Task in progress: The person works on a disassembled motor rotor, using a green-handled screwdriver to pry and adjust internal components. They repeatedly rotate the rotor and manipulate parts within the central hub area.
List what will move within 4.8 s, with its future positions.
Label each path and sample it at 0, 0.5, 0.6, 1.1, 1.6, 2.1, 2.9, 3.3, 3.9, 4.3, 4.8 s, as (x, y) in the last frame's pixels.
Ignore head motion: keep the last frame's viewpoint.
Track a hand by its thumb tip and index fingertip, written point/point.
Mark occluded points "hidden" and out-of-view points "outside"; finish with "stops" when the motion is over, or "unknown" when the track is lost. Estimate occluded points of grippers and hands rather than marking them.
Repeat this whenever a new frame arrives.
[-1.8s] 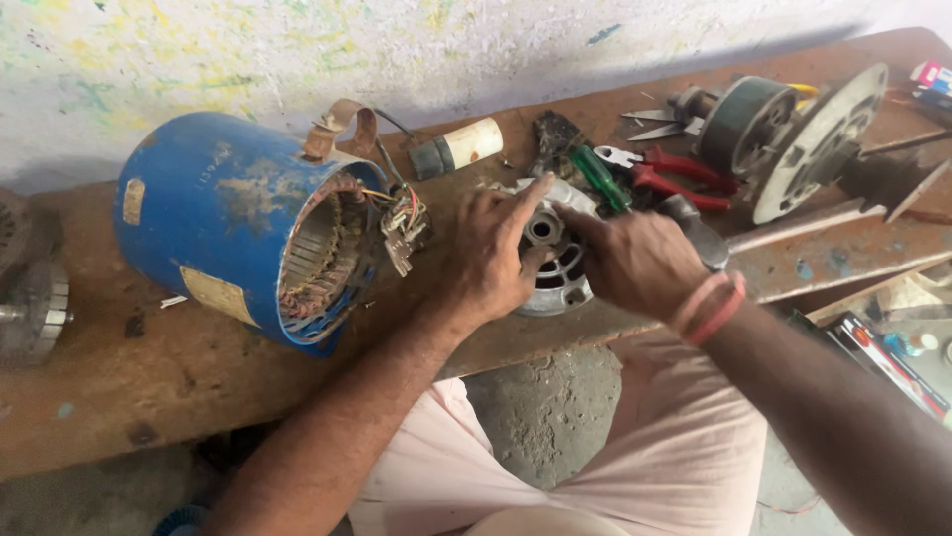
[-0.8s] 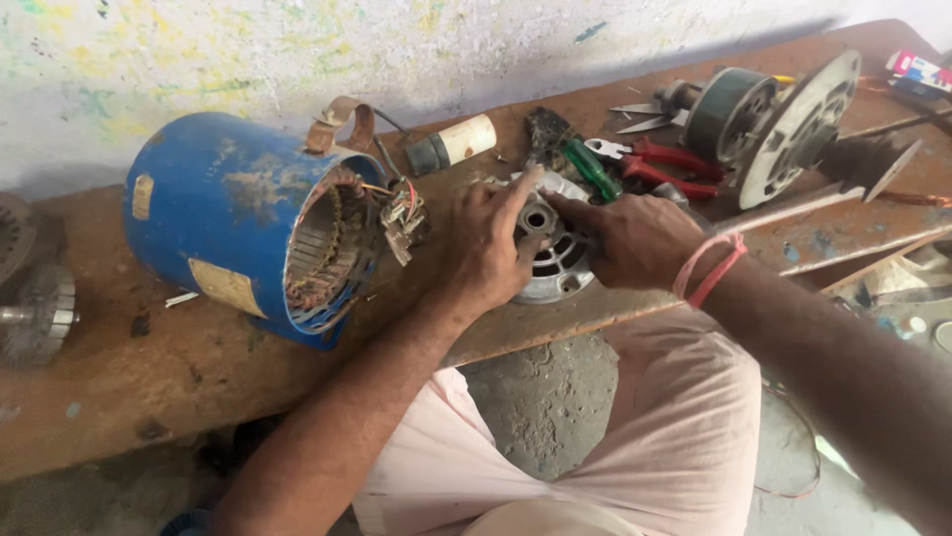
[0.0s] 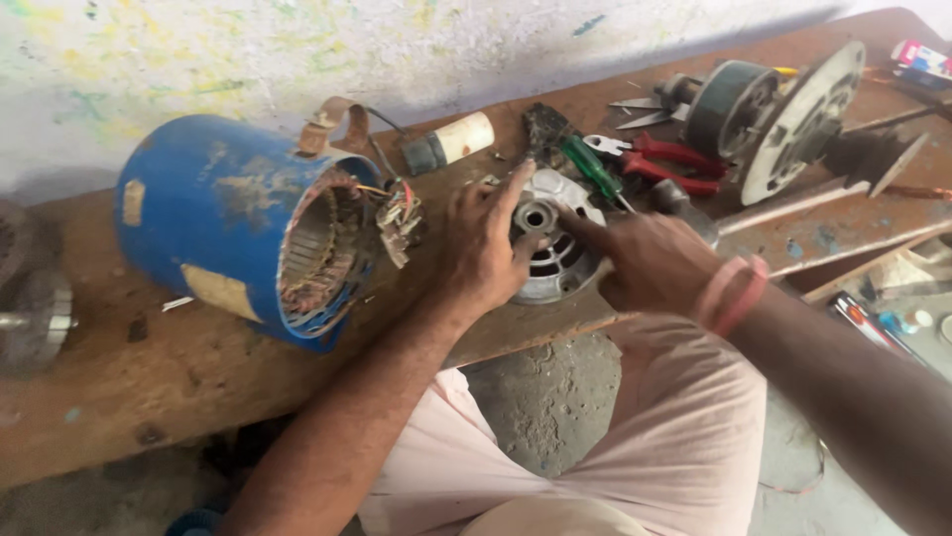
silver slotted motor end cover: (543, 235) (562, 203) (562, 192) (569, 184) (545, 220) (537, 222) stops
thin flat metal file: hidden (646, 224) (648, 225) (648, 225) (647, 242) (594, 206) (565, 197) (550, 207) (545, 213) hidden hidden
left hand: (539, 243)/(527, 161) (561, 231)/(543, 162) (565, 233)/(555, 178) (567, 224)/(588, 196) (553, 225)/(511, 141) (545, 224)/(518, 166) (532, 223)/(515, 173) (529, 230)/(518, 176) (530, 232)/(517, 181) (530, 233)/(519, 181) (529, 226)/(510, 172)
right hand: (614, 269)/(552, 204) (685, 231)/(675, 204) (692, 251)/(688, 224) (672, 249)/(663, 236) (654, 249)/(672, 240) (608, 220)/(602, 202) (574, 203)/(574, 188) (568, 211)/(558, 202) (562, 223)/(549, 209) (591, 263)/(546, 183) (574, 276)/(556, 188)

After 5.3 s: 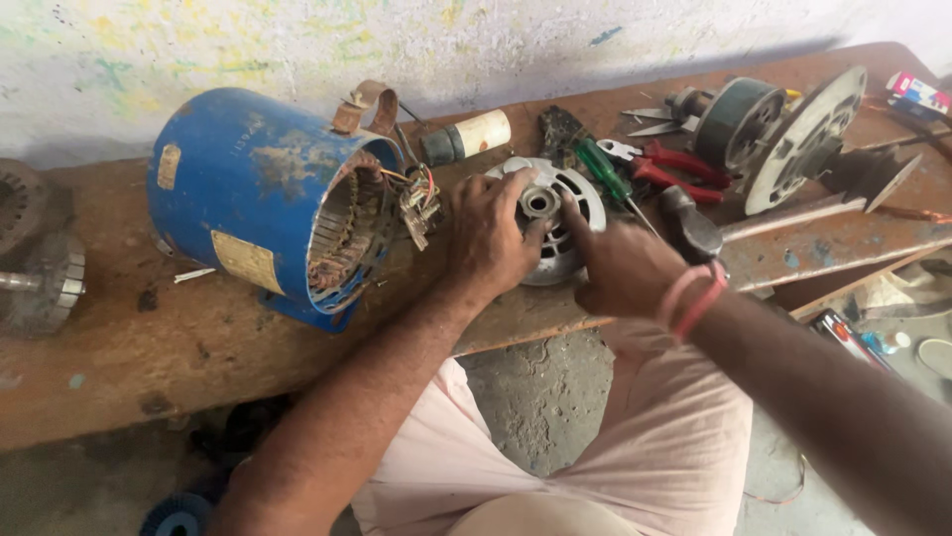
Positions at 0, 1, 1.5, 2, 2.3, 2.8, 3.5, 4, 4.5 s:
thin flat metal file: hidden hidden hidden hidden (577, 220) (636, 229) (594, 195) (577, 199) (575, 207)
left hand: (545, 225)/(534, 170) (545, 226)/(534, 168) (547, 225)/(537, 166) (543, 227)/(531, 169) (547, 229)/(536, 156) (561, 235)/(548, 140) (553, 212)/(520, 157) (530, 202)/(525, 172) (518, 195)/(524, 169)
right hand: (593, 284)/(576, 196) (597, 260)/(554, 184) (605, 269)/(570, 195) (592, 265)/(559, 196) (579, 254)/(562, 190) (676, 244)/(659, 231) (610, 205)/(600, 185) (588, 210)/(582, 189) (580, 216)/(577, 201)

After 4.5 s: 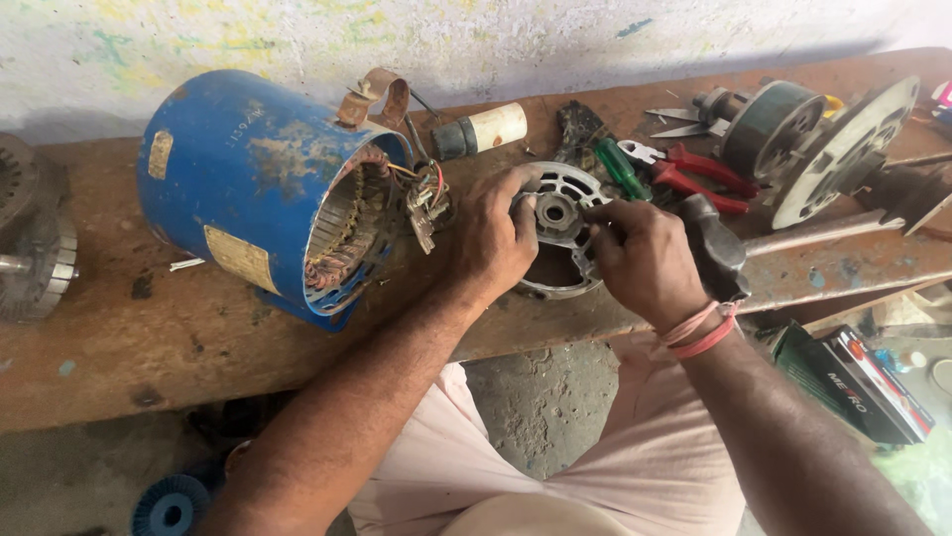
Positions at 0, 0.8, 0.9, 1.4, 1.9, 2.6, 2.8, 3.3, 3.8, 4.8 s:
thin flat metal file: (589, 216) (586, 232) (588, 237) (607, 221) hidden hidden hidden hidden hidden hidden
left hand: (529, 200)/(537, 172) (583, 235)/(570, 222) (574, 234)/(564, 223) (551, 206)/(539, 184) (549, 216)/(539, 194) (551, 221)/(543, 194) stops
right hand: (594, 226)/(592, 210) (599, 242)/(612, 234) (596, 250)/(605, 226) (610, 225)/(608, 218) (590, 226)/(575, 206) (615, 269)/(581, 194) (624, 278)/(577, 190) (618, 271)/(585, 196) (617, 275)/(576, 198) (636, 267)/(575, 198)

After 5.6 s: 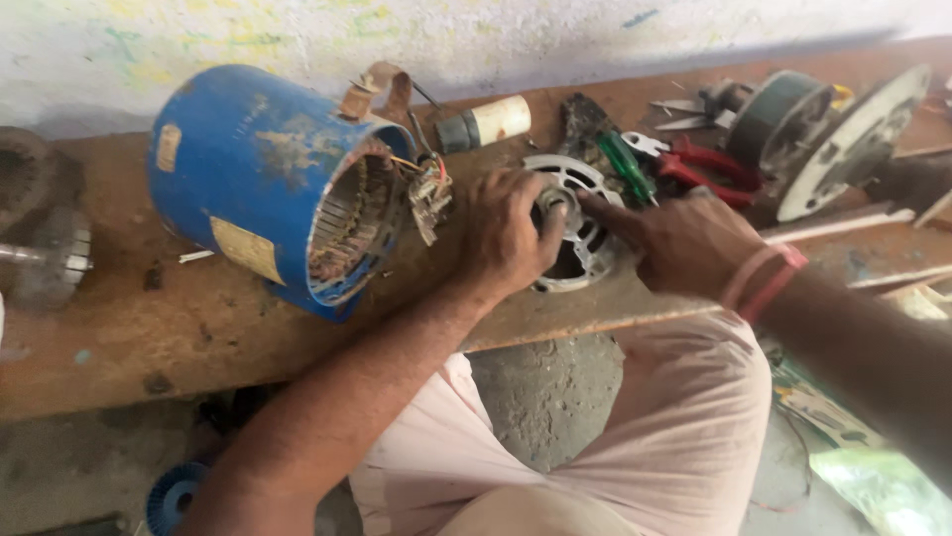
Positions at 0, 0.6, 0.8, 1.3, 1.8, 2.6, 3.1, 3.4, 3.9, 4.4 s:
thin flat metal file: hidden (608, 228) (669, 223) hidden hidden hidden hidden hidden hidden (587, 249)
left hand: (559, 213)/(549, 187) (561, 234)/(567, 163) (576, 237)/(559, 155) (570, 234)/(550, 155) (564, 221)/(545, 167) (563, 222)/(552, 169) (564, 218)/(552, 165) (560, 217)/(551, 159) (546, 207)/(542, 156) (536, 206)/(541, 162)
right hand: (636, 248)/(571, 192) (649, 268)/(635, 229) (696, 249)/(681, 215) (613, 239)/(596, 188) (633, 216)/(617, 164) (568, 277)/(586, 191) (561, 284)/(588, 192) (563, 286)/(591, 193) (555, 264)/(584, 173) (565, 296)/(588, 212)

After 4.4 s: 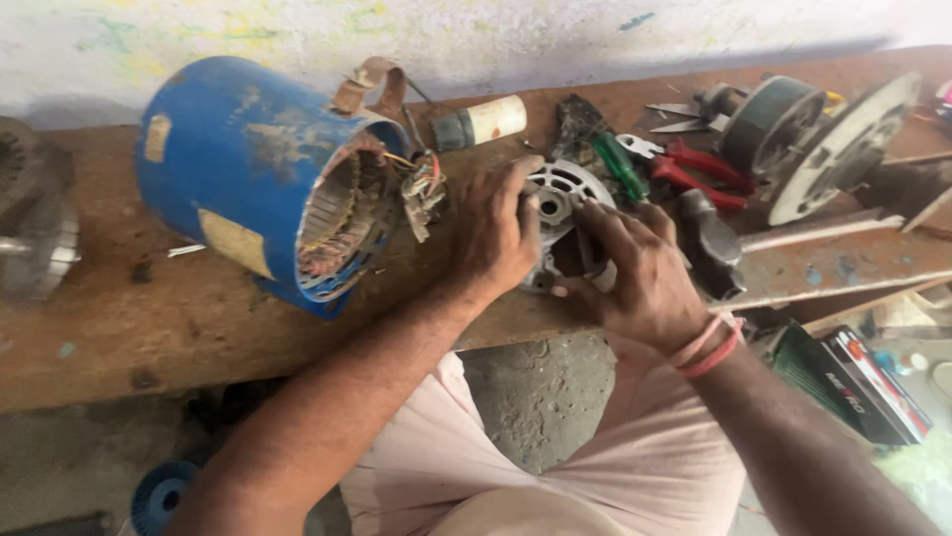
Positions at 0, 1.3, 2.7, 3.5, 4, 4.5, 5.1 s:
silver slotted motor end cover: (556, 225) (557, 217) (545, 218) (550, 215) (547, 217) (543, 215) (543, 210)
thin flat metal file: (585, 247) (653, 238) hidden hidden hidden hidden hidden
left hand: (534, 202)/(540, 157) (565, 219)/(546, 166) (550, 224)/(547, 177) (550, 213)/(543, 166) stops
right hand: (562, 295)/(587, 209) (660, 192)/(673, 182) (602, 211)/(620, 208) (601, 205)/(619, 198) (600, 204)/(615, 203) (604, 203)/(625, 205) (608, 202)/(623, 207)

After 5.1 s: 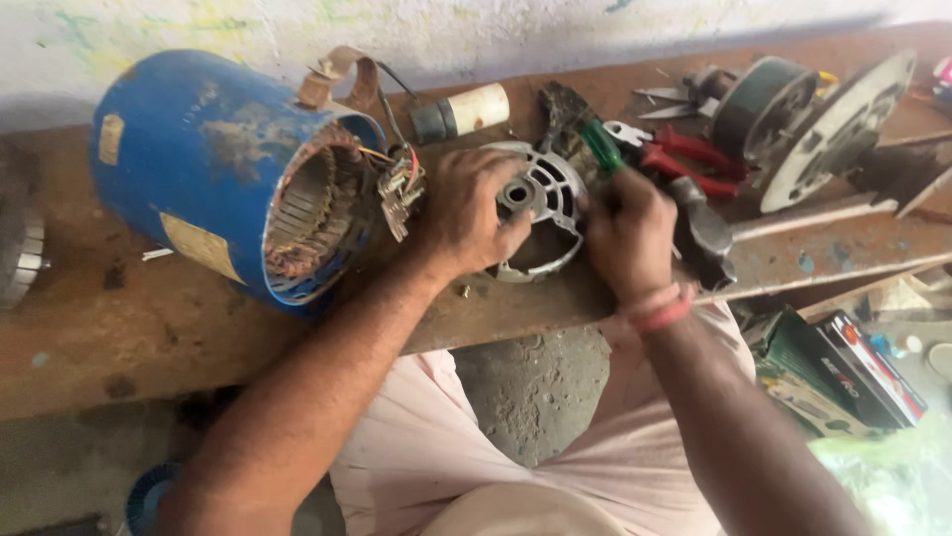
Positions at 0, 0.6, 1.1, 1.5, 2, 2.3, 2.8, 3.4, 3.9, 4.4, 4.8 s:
silver slotted motor end cover: (525, 210) (516, 208) (571, 184) (563, 182) (540, 168) (536, 173) (536, 177) (539, 172) (536, 179) (525, 180) (525, 183)
thin flat metal file: hidden (624, 189) (655, 201) (646, 202) (615, 201) (625, 189) (628, 198) (631, 194) (626, 201) (621, 195) (627, 175)
left hand: (530, 218)/(526, 169) (578, 279)/(557, 267) (603, 252)/(565, 234) (610, 244)/(604, 216) (590, 216)/(582, 194) (588, 216)/(583, 198) (590, 217)/(582, 201) (592, 210)/(583, 202) (590, 218)/(583, 205) (580, 219)/(578, 199) (578, 225)/(576, 202)
right hand: (590, 200)/(605, 205) (632, 194)/(640, 190) (637, 207)/(651, 201) (637, 205)/(642, 206) (606, 207)/(611, 212) (605, 191)/(611, 203) (610, 182)/(622, 197) (611, 183)/(624, 197) (606, 186)/(617, 198) (601, 179)/(614, 191) (604, 173)/(613, 189)

